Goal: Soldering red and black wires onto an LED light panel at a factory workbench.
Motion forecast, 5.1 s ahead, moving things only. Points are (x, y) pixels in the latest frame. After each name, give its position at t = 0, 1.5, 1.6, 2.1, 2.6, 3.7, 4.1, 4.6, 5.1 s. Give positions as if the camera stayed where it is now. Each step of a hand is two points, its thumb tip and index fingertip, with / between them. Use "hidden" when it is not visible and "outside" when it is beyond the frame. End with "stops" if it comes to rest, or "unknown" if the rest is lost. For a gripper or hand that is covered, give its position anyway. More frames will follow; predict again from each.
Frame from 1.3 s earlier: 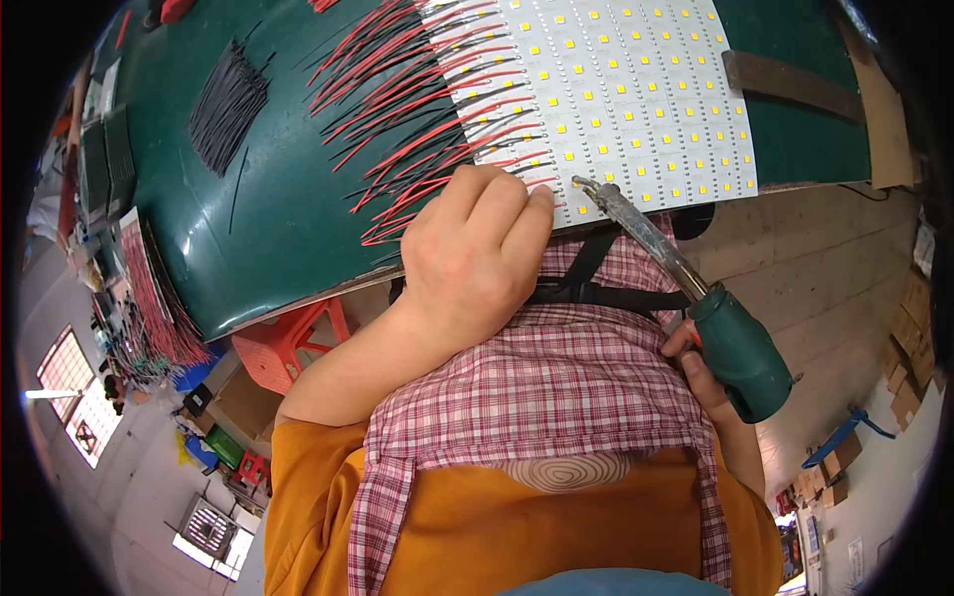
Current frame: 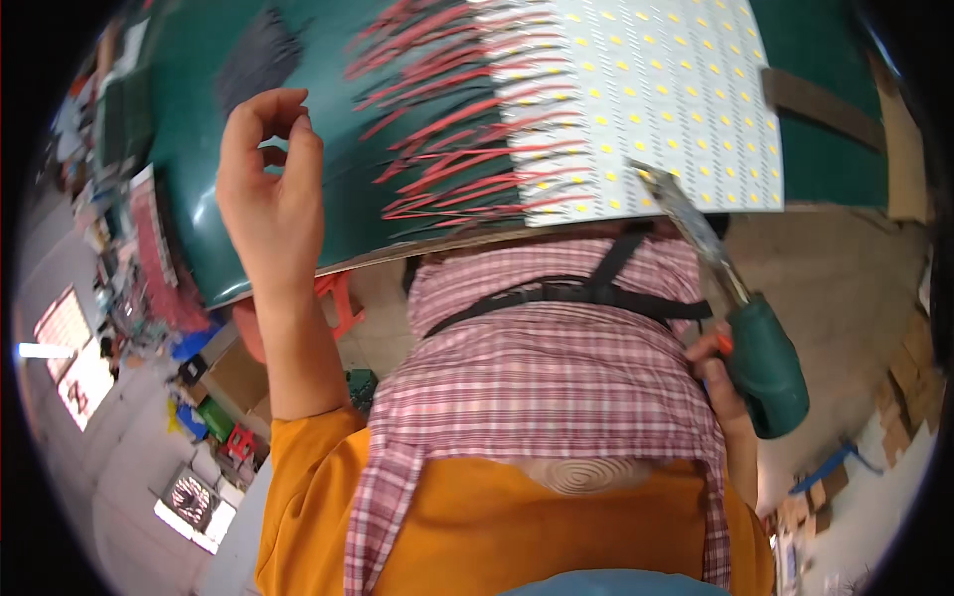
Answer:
green soldering gun: (748, 313) (729, 331) (724, 328) (718, 330) (740, 316) (779, 228) (789, 247) (787, 254) (782, 256)
single black wire: (303, 113) (582, 208) (591, 210) (588, 213) hidden hidden hidden hidden hidden
left hand: (305, 121)/(306, 104) (561, 210)/(565, 202) (563, 212)/(565, 204) (563, 209)/(561, 201) (563, 214)/(564, 209) outside outside outside outside
right hand: (696, 358)/(700, 335) (683, 370)/(700, 334) (678, 373)/(698, 337) (678, 366)/(687, 354) (698, 363)/(702, 334) (735, 286)/(738, 234) (739, 304)/(750, 255) (736, 312)/(746, 264) (729, 311)/(731, 280)

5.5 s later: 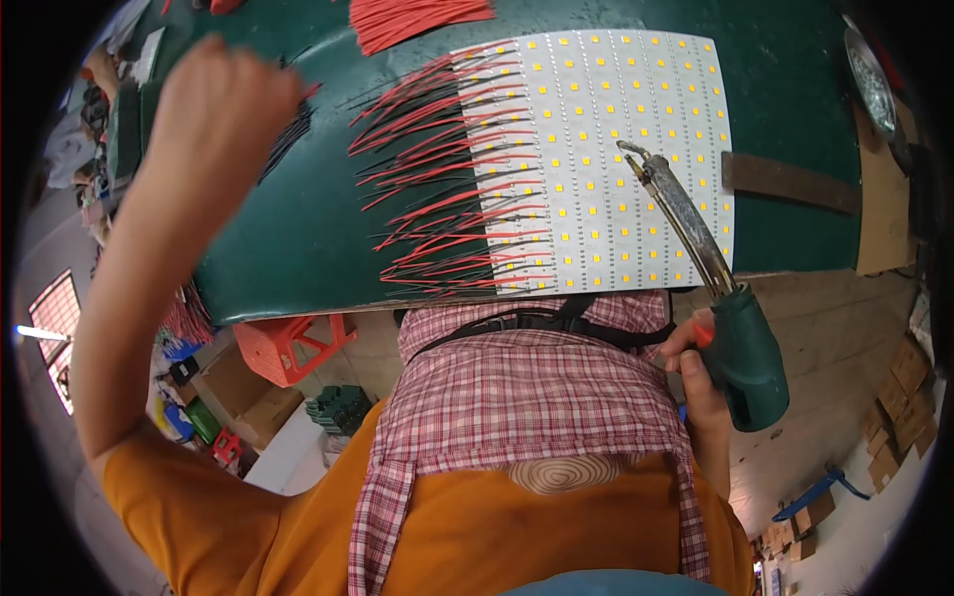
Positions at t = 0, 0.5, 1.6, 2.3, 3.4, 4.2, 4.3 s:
green soldering gun: (735, 305) (702, 289) (708, 271) (726, 289) (715, 294) (690, 297) (689, 298)
small bunch of red wires: (306, 92) (232, 156) (452, 109) (445, 118) (470, 132) (482, 152) (481, 152)
left hand: (264, 103)/(263, 105) (295, 184)/(294, 181) (508, 128)/(523, 101) (494, 132)/(513, 100) (513, 152)/(532, 126) (511, 168)/(538, 144) (510, 170)/(539, 142)
right hand: (677, 352)/(680, 331) (658, 346)/(665, 308) (637, 352)/(635, 332) (655, 356)/(654, 339) (641, 368)/(640, 344) (634, 363)/(633, 349) (632, 361)/(631, 346)

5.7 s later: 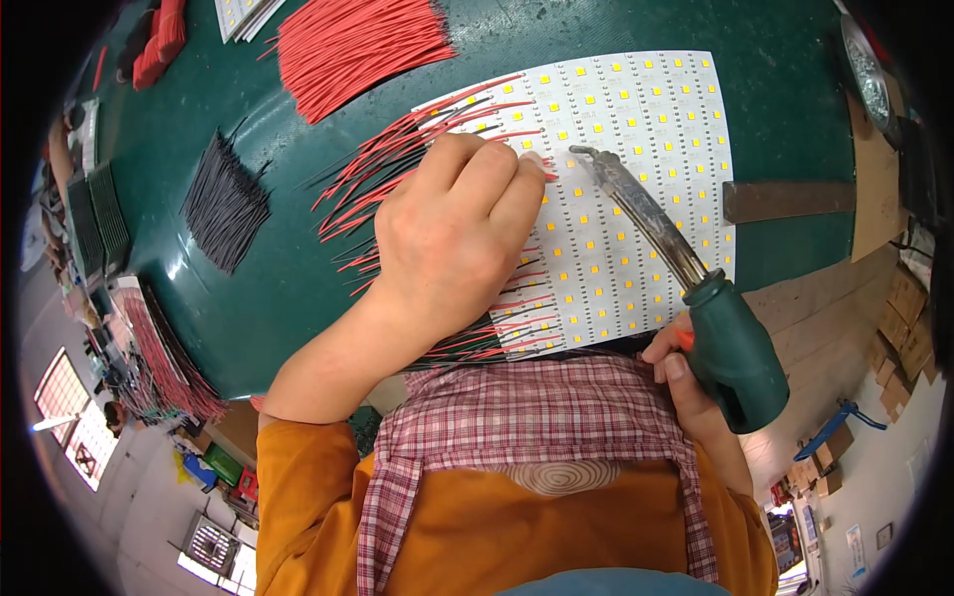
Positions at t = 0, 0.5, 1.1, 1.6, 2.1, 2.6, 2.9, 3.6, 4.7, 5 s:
green soldering gun: (710, 294) (690, 307) (684, 300) (691, 291) (685, 304) (691, 302) (692, 312) (695, 312) (683, 312) (681, 315)
small bunch of red wires: (477, 185) (477, 204) (479, 197) (473, 189) (475, 207) (474, 206) (463, 214) (472, 211) (470, 216) (471, 225)
left hand: (513, 195)/(529, 166) (515, 212)/(531, 180) (513, 206)/(530, 174) (510, 194)/(523, 167) (502, 208)/(527, 186) (511, 203)/(523, 184) (489, 222)/(513, 184) (507, 222)/(524, 194) (506, 223)/(522, 200) (506, 234)/(524, 214)
right hand: (656, 357)/(653, 344) (660, 354)/(652, 355) (644, 355)/(649, 340) (651, 351)/(654, 321) (639, 357)/(653, 325) (647, 355)/(647, 341) (648, 360)/(648, 345) (647, 358)/(647, 341) (646, 357)/(648, 339) (639, 357)/(648, 327)

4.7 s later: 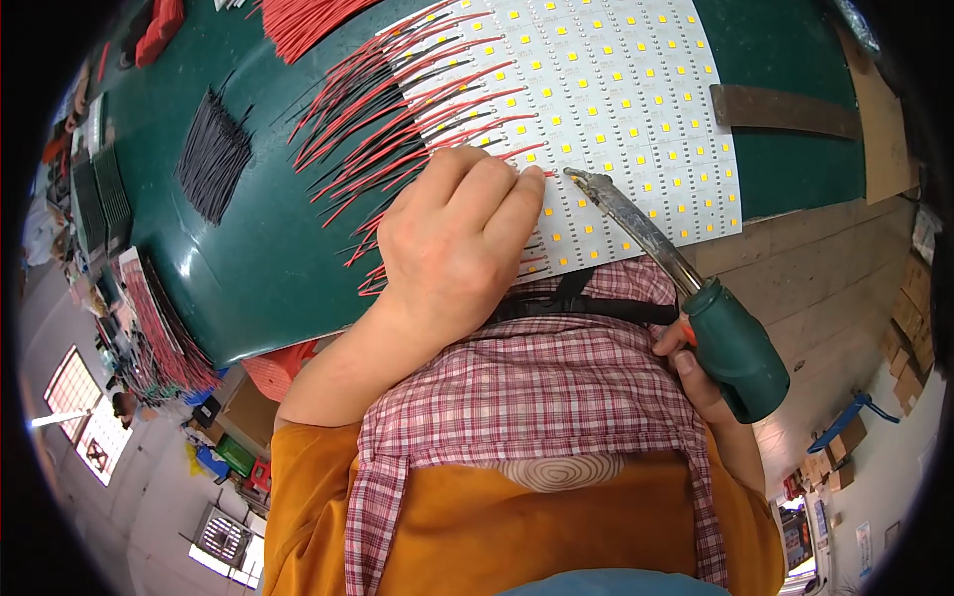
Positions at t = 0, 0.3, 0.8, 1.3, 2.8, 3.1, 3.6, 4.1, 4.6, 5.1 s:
green soldering gun: (707, 301) (704, 305) (691, 309) (682, 279) (702, 346) (698, 351) (704, 354) (700, 363) (689, 369) (710, 352)
small bunch of red wires: (477, 191) (479, 201) (479, 204) (490, 209) (504, 257) (501, 258) (500, 258) (503, 265) (505, 268) (497, 268)
left hand: (516, 199)/(532, 173) (516, 211)/(535, 188) (516, 217)/(540, 189) (527, 245)/(545, 213) (501, 276)/(515, 250) (497, 280)/(510, 254) (496, 275)/(511, 255) (491, 275)/(518, 262) (494, 275)/(519, 263) (502, 280)/(517, 262)
right hand: (666, 349)/(669, 329) (659, 349)/(669, 317) (672, 341)/(672, 332) (656, 335)/(656, 312) (662, 384)/(660, 366) (657, 386)/(655, 374) (663, 388)/(663, 370) (660, 394)/(668, 375) (656, 397)/(669, 384) (674, 387)/(671, 366)

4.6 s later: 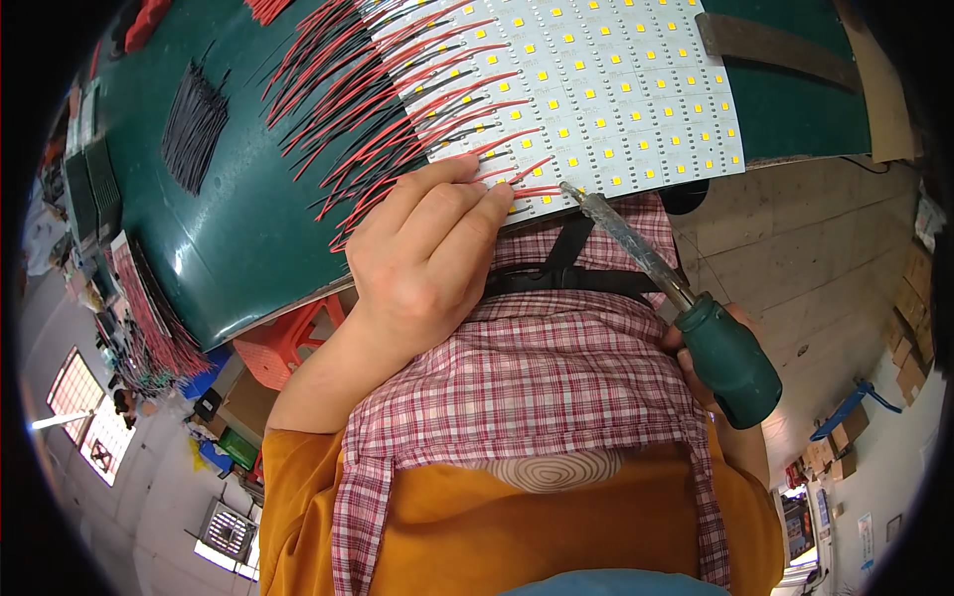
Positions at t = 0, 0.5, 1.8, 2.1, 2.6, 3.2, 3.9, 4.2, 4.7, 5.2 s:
green soldering gun: (699, 316) (722, 297) (708, 112) (738, 90) (703, 63) (688, 67) hidden hidden (793, 64) (740, 79)
small bunch of red wires: (489, 197) (480, 197) outside outside outside outside hidden hidden hidden hidden
small bunch of black wires: hidden hidden hidden hidden hidden hidden hidden (214, 83) (208, 86) (178, 97)
left hand: (477, 208)/(504, 189) (487, 212)/(501, 189) outside outside outside outside outside (210, 95)/(210, 79) (212, 84)/(212, 80) (187, 89)/(184, 88)
right hand: (664, 346)/(677, 333) (683, 335)/(680, 312) (672, 209)/(662, 192) (696, 176)/(696, 135) (677, 160)/(678, 122) (660, 167)/(651, 154) unknown

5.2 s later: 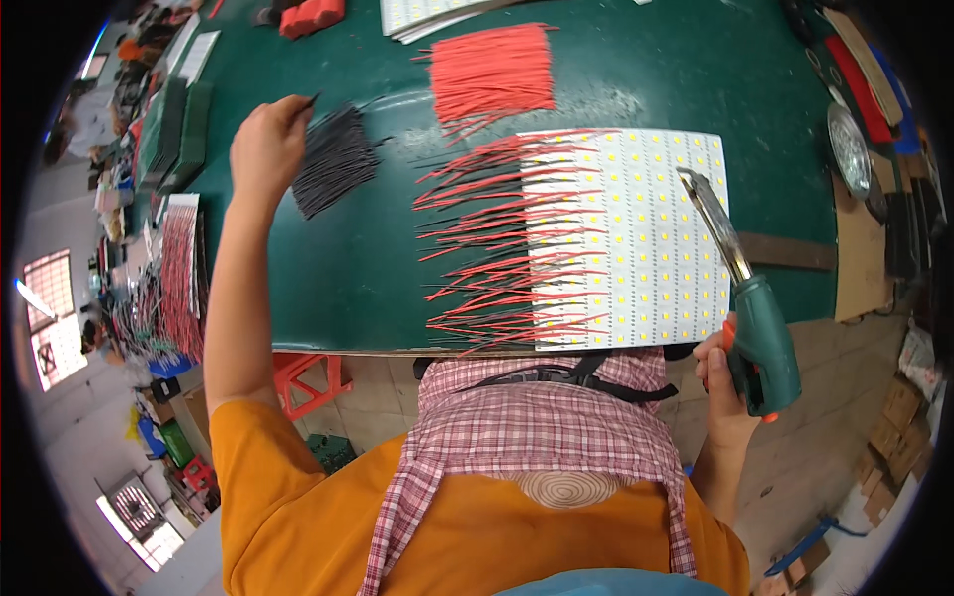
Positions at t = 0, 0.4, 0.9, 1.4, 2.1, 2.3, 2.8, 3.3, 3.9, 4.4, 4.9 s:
green soldering gun: (750, 291) (733, 309) (748, 290) (714, 341) (703, 357) (705, 352) (714, 324) (733, 319) (704, 347) (695, 347) (710, 352)
small bunch of black wires: (298, 110) (294, 209) (324, 95) (539, 200) (546, 202) (548, 201) (546, 194) (548, 192) (543, 210) stops
left hand: (310, 110)/(306, 104) (329, 221)/(327, 223) (325, 118)/(335, 96) (557, 213)/(587, 190) (572, 221)/(588, 201) (569, 223)/(585, 201) (569, 214)/(583, 194) (571, 205)/(590, 189) (567, 231)/(583, 208) (566, 223)/(590, 206) (564, 223)/(583, 204)
right hand: (716, 352)/(726, 323) (688, 372)/(695, 353) (700, 357)/(709, 312) (659, 407)/(661, 380) (646, 432)/(646, 403) (654, 428)/(653, 400) (664, 397)/(676, 357) (678, 389)/(692, 344) (656, 413)/(663, 378) (648, 411)/(647, 398) (661, 406)/(660, 395)

